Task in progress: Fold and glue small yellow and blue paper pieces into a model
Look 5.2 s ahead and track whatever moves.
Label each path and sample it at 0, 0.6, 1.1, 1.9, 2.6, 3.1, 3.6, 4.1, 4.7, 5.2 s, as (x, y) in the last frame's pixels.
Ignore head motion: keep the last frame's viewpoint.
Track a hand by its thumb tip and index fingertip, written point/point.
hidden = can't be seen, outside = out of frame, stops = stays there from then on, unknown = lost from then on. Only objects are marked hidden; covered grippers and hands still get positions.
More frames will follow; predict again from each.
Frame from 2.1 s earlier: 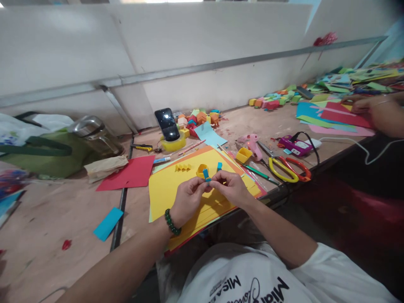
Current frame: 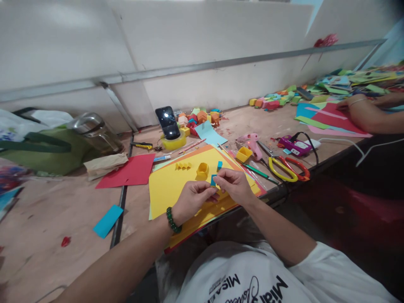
blue paper strip: (213, 181) (213, 180) (213, 179) (214, 180) (207, 186) (211, 185) (211, 184) (213, 187) stops
left hand: (223, 189)/(218, 197) (221, 186)/(215, 197) (223, 189)/(216, 196) (220, 186)/(217, 195) (211, 179)/(210, 194) (212, 187)/(212, 193) (215, 188)/(216, 189) (218, 190)/(213, 199) (213, 191)/(213, 197) (213, 191)/(212, 199)
right hand: (213, 178)/(217, 184) (210, 183)/(217, 189) (210, 183)/(219, 188) (210, 183)/(215, 186) (213, 187)/(204, 186) (211, 180)/(213, 184) (211, 183)/(215, 184) (214, 185)/(216, 189) (213, 194)/(216, 190) (214, 186)/(216, 191)

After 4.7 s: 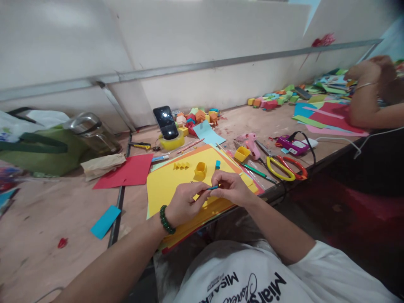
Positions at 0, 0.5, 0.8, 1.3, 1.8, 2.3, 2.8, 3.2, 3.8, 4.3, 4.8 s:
blue paper strip: (213, 188) (211, 189) (212, 188) (208, 189) (204, 181) (205, 180) (206, 183) (206, 184) (204, 182) (202, 179) (207, 183)
left hand: (210, 191)/(211, 197) (210, 191)/(210, 199) (210, 191)/(210, 199) (211, 192)/(208, 199) (206, 178)/(203, 186) (213, 182)/(213, 190) (214, 184)/(212, 192) (214, 184)/(210, 194) (213, 183)/(208, 194) (208, 177)/(205, 190) (215, 187)/(211, 195)
right hand: (210, 194)/(214, 190) (212, 186)/(214, 191) (213, 183)/(213, 191) (207, 187)/(211, 191) (206, 182)/(209, 187) (209, 181)/(206, 180) (211, 182)/(209, 184) (212, 184)/(209, 188) (209, 187)/(202, 190) (210, 187)/(201, 186) (210, 185)/(208, 188)

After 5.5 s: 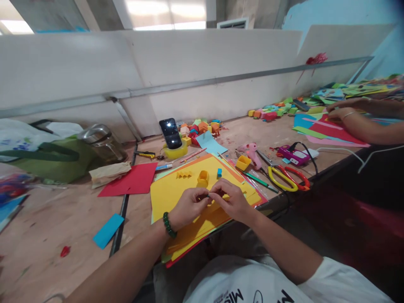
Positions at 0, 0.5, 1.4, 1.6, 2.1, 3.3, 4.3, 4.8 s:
blue paper strip: (208, 196) (209, 194) (213, 191) (212, 193) (209, 188) (209, 187) (215, 191) (214, 193)
left hand: (214, 198)/(212, 204) (213, 192)/(208, 199) (219, 197)/(216, 204) (218, 196)/(214, 203) (218, 196)/(214, 201) (214, 193)/(212, 202) (214, 191)/(213, 203) (214, 190)/(210, 196)
right hand: (211, 193)/(212, 197) (210, 197)/(208, 194) (215, 187)/(217, 188) (214, 192)/(214, 192) (212, 191)/(209, 189) (212, 196)/(206, 200) (211, 196)/(211, 194) (216, 195)/(210, 191)

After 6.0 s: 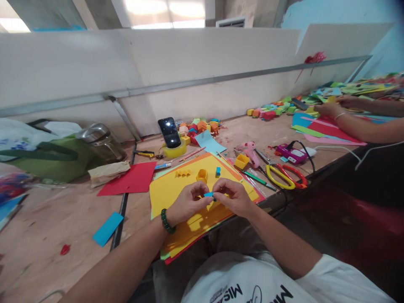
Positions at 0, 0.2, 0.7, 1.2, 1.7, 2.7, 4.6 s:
blue paper strip: (210, 195) (211, 193) (210, 192) (210, 186) (213, 191) (214, 179) (214, 179)
yellow zigzag-folded paper strip: (183, 173) (183, 173) (183, 173) (183, 173) (181, 172) (178, 170) (188, 165)
pink hot glue gun: (249, 150) (249, 150) (249, 150) (249, 150) (249, 150) (249, 150) (221, 165)
left hand: (218, 200)/(208, 197) (216, 200)/(206, 198) (210, 190)/(207, 195) (212, 192)/(210, 195) (194, 178)/(196, 177) (176, 171)/(174, 164) (187, 171)/(188, 166)
right hand: (213, 193)/(215, 195) (216, 191)/(217, 191) (215, 190)/(214, 190) (213, 191)/(210, 190) (220, 194)/(214, 193) (240, 173)/(236, 174) (217, 177)/(212, 176)

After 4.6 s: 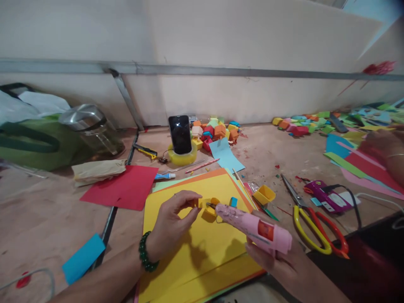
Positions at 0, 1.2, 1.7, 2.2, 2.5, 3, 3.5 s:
yellow zigzag-folded paper strip: (202, 203) (198, 203) (199, 200) (206, 206) (214, 216) (222, 225) (213, 220)
pink hot glue gun: (256, 227) hidden hidden (279, 179) stops
left hand: (198, 206)/(201, 199) (203, 207)/(196, 199) (199, 202)/(190, 196) (209, 207)/(196, 194) (216, 215)/(205, 197) (215, 220)/(207, 217) (211, 224)/(207, 216)

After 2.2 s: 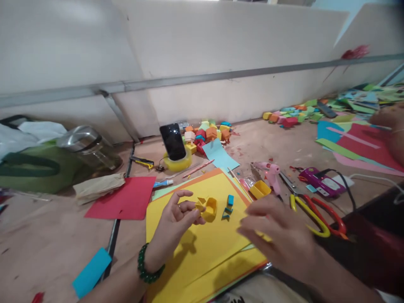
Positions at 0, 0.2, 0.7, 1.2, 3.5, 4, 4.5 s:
yellow zigzag-folded paper strip: (199, 206) (205, 214) (211, 222) (204, 219) (166, 224) (192, 234) (196, 236)
long wooden stick: (241, 185) (241, 185) (241, 185) (241, 185) (245, 187) (248, 194) (258, 213)
left hand: (203, 207)/(192, 196) (210, 213)/(201, 198) (210, 218)/(205, 217) (208, 223)/(204, 216) (161, 227)/(157, 218) (184, 237)/(186, 231) (194, 236)/(195, 235)

